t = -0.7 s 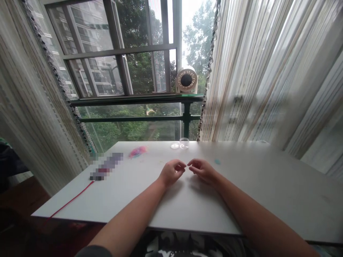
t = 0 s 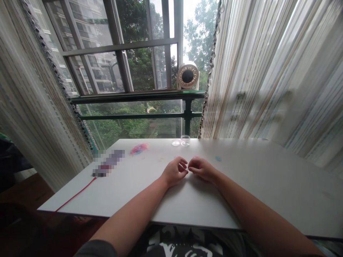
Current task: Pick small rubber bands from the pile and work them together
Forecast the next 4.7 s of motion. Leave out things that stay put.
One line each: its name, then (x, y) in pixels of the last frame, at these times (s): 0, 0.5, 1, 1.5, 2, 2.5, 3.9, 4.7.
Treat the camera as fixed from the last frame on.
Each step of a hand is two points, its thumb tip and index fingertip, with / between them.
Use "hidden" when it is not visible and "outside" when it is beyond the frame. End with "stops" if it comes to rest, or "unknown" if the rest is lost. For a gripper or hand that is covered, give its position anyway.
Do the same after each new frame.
small blue rubber band: (188, 168) (188, 166) (188, 166) (189, 165) (216, 154) (219, 157) hidden hidden
left hand: (188, 173)/(187, 165) (187, 169)/(185, 164) (186, 168)/(185, 164) (186, 168)/(185, 164) (184, 167)/(183, 163) (185, 168)/(184, 164) (180, 164)/(179, 164) (143, 160)/(142, 158)
right hand: (189, 169)/(189, 170) (189, 168)/(190, 169) (190, 168)/(190, 169) (191, 167)/(191, 168) (217, 154)/(215, 155) (223, 157)/(221, 157) (188, 175)/(197, 175) (189, 174)/(197, 174)

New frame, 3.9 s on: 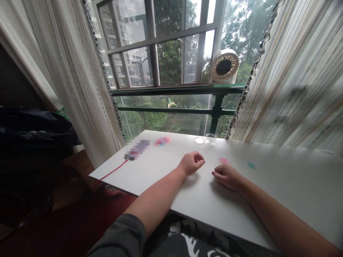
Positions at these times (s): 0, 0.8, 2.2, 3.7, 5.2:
left hand: (205, 162)/(203, 161) (166, 152)/(165, 149) (210, 165)/(210, 167) (208, 166)/(208, 170) (210, 171)/(209, 171)
right hand: (213, 174)/(223, 177) (213, 174)/(224, 176) (211, 169)/(212, 169) (212, 169)/(212, 171) (212, 171)/(212, 172)

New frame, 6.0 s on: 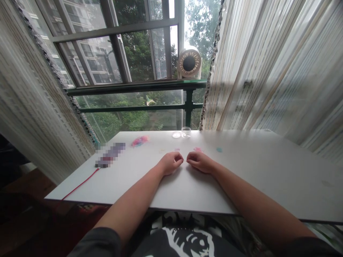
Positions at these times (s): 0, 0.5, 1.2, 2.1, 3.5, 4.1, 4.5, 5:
small purple rubber band: (183, 160) (175, 153) (177, 153) hidden hidden hidden hidden hidden
small blue rubber band: hidden hidden hidden hidden hidden (178, 154) (188, 156) (187, 157)
left hand: (182, 162)/(183, 162) (174, 154)/(174, 155) (176, 153)/(177, 153) (130, 149)/(131, 145) (139, 149)/(139, 148) (175, 155)/(179, 156) (185, 157)/(189, 157) (184, 159)/(186, 157)
right hand: (188, 162)/(188, 163) (188, 162)/(188, 164) (188, 162)/(188, 164) (191, 163)/(188, 165) (190, 163)/(188, 165) (189, 162)/(187, 160) (190, 157)/(190, 156) (190, 157)/(190, 159)

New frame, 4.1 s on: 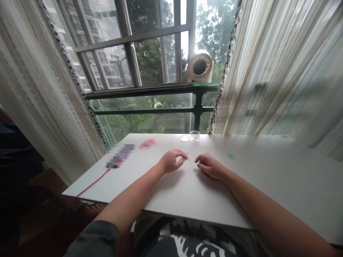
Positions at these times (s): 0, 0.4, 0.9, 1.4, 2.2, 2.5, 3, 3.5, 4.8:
small blue rubber band: (188, 158) (198, 160) (197, 162) (198, 162) (231, 151) (231, 154) hidden hidden hidden
left hand: (184, 159)/(188, 160) (194, 162)/(199, 161) (193, 164)/(196, 161) (193, 164)/(195, 164) (184, 156)/(185, 157) (182, 154)/(182, 154) (177, 153)/(177, 154) (146, 152)/(143, 150) (146, 148)/(146, 150)
right hand: (198, 166)/(196, 164) (200, 161)/(200, 161) (200, 162)/(199, 164) (199, 164)/(199, 166) (233, 150)/(231, 152) (234, 154)/(233, 155) (231, 148)/(231, 151) (199, 167)/(200, 170) (199, 167)/(201, 170)

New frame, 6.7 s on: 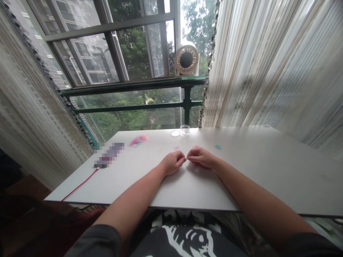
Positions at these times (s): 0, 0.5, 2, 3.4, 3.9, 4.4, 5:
small blue rubber band: (186, 158) (188, 159) (221, 146) hidden hidden hidden hidden
small yellow rubber band: hidden hidden hidden hidden hidden (138, 146) (160, 146)
left hand: (185, 160)/(184, 161) (183, 156)/(184, 158) (179, 152)/(181, 154) (134, 148)/(135, 146) (135, 148)/(136, 148) (138, 145)/(138, 145) (158, 147)/(159, 147)
right hand: (187, 159)/(188, 160) (188, 159)/(189, 160) (224, 144)/(222, 143) (191, 158)/(192, 161) stops

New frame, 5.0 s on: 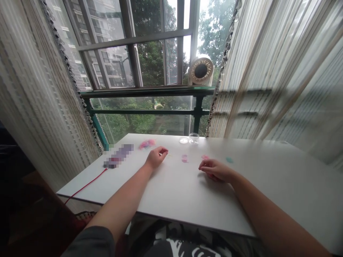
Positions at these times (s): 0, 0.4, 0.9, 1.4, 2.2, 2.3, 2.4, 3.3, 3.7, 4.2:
left hand: (167, 153)/(168, 152) (168, 154)/(168, 153) (167, 155)/(168, 154) (169, 156)/(170, 156) (181, 162)/(182, 162) (181, 161)/(183, 161) (182, 159)/(184, 159) (184, 162)/(186, 161) (149, 151)/(150, 149) (145, 153)/(145, 151)

